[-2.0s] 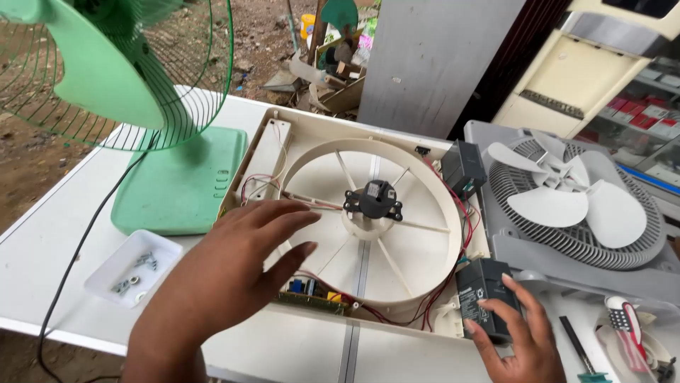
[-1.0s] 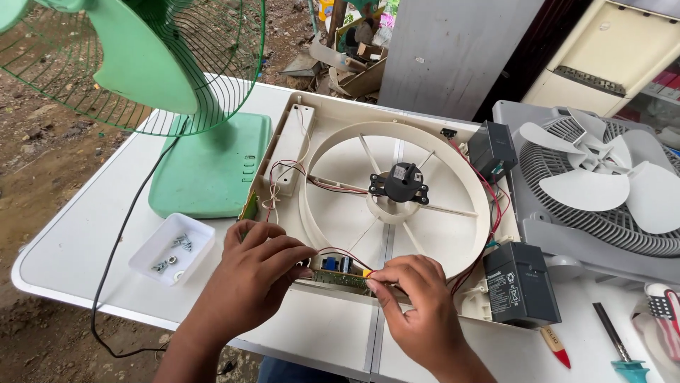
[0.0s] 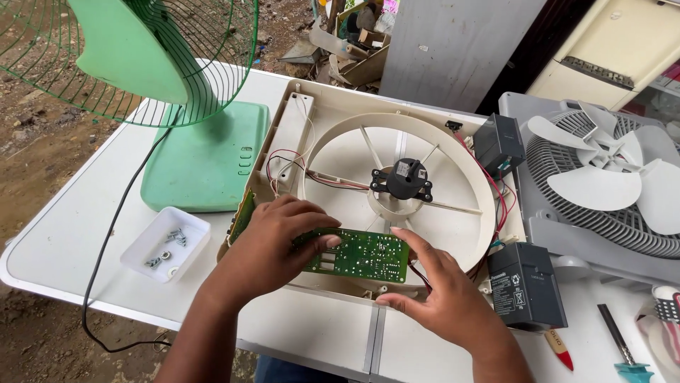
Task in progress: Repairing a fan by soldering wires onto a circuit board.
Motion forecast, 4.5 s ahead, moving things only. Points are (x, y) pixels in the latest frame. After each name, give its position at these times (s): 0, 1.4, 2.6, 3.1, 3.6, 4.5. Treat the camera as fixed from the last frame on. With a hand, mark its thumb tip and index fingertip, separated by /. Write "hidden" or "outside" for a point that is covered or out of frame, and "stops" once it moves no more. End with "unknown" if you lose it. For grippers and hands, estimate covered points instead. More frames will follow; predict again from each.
green circuit board: (345, 253) (331, 267) stops
left hand: (335, 241)/(337, 231) (297, 288)/(299, 230) (291, 284)/(284, 258) (412, 347)/(412, 345) (400, 332)/(404, 336) (404, 334)/(405, 331)
right hand: (379, 303)/(395, 231) (385, 306)/(393, 248) (426, 321)/(433, 290) unknown

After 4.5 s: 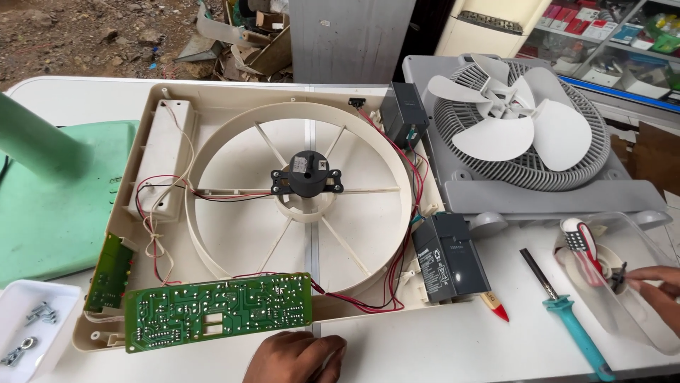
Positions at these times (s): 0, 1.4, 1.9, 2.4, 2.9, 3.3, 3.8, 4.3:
small orange coil of solder wire: hidden hidden hidden hidden hidden (577, 253) (584, 245) (522, 236)
screwdriver with American flag handle: (582, 250) (629, 248) (614, 250) (614, 266) stops
right hand: (633, 280)/(625, 275) (614, 277)/(635, 284) (606, 280)/(585, 263) (582, 279)/(572, 269) (577, 275)/(568, 271) (594, 274)/(584, 260) (589, 258)/(589, 254) (539, 261)/(538, 240)

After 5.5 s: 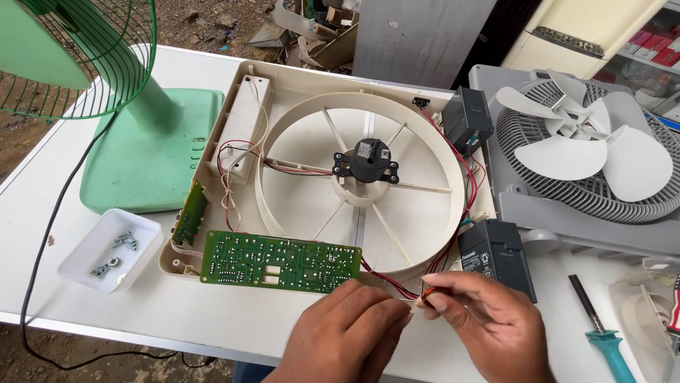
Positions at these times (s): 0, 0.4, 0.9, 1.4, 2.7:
small orange coil of solder wire: (431, 296) (446, 283) (451, 303) (516, 283) hidden
left hand: (403, 315)/(406, 306) (386, 296)/(399, 288) (379, 273)/(383, 269) (281, 266)/(268, 250) (253, 281)/(206, 223)
right hand: (435, 302)/(432, 280) (459, 279)/(448, 270) (468, 302)/(457, 292) (529, 280)/(529, 277) (441, 244)/(448, 245)

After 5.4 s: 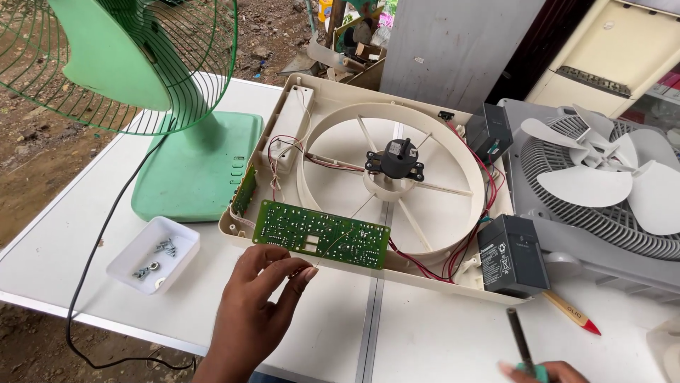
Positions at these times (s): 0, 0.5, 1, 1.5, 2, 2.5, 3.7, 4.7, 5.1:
teal soldering iron: hidden (467, 359) (501, 295) (459, 280) (466, 260) (461, 234) (437, 283) (429, 275) (441, 272)
left hand: (308, 273)/(307, 267) (315, 276)/(310, 271) (311, 269)/(317, 256) (299, 265)/(315, 250) (355, 202)/(356, 193) (362, 182)/(374, 173) (351, 253)/(339, 246) (355, 252)/(349, 245) (347, 248)/(338, 242)

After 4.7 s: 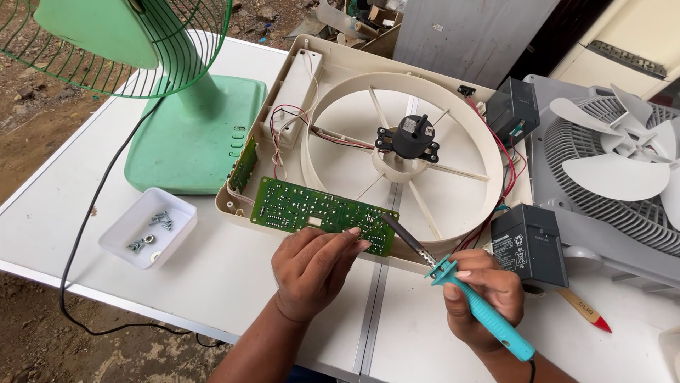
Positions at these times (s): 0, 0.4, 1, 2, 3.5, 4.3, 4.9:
teal soldering iron: (445, 272) (459, 270) (457, 269) (444, 273) (455, 273) (445, 272) (444, 273)
right hand: (450, 288)/(469, 279) (471, 282)/(487, 273) (470, 284)/(486, 272) (449, 284)/(464, 282) (478, 291)/(479, 270) (465, 293)/(469, 274) (457, 282)/(463, 275)

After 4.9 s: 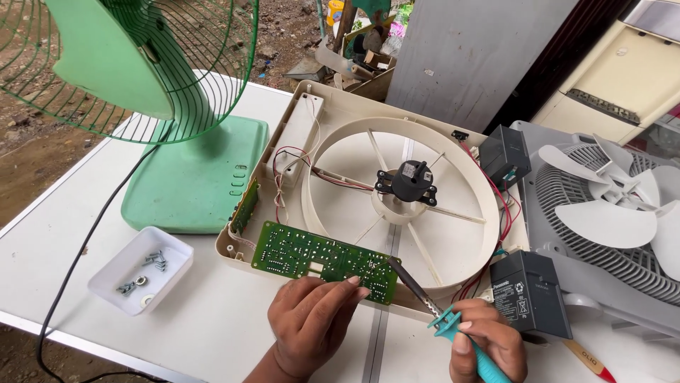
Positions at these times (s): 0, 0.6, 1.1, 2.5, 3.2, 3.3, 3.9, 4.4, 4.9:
right hand: (462, 332)/(468, 325) (466, 336)/(474, 325) (466, 337)/(471, 328) (475, 324)/(480, 322) (478, 325)/(484, 322) (478, 324)/(483, 322) (467, 327)/(475, 323) (464, 324)/(472, 321) (469, 323)/(479, 318)

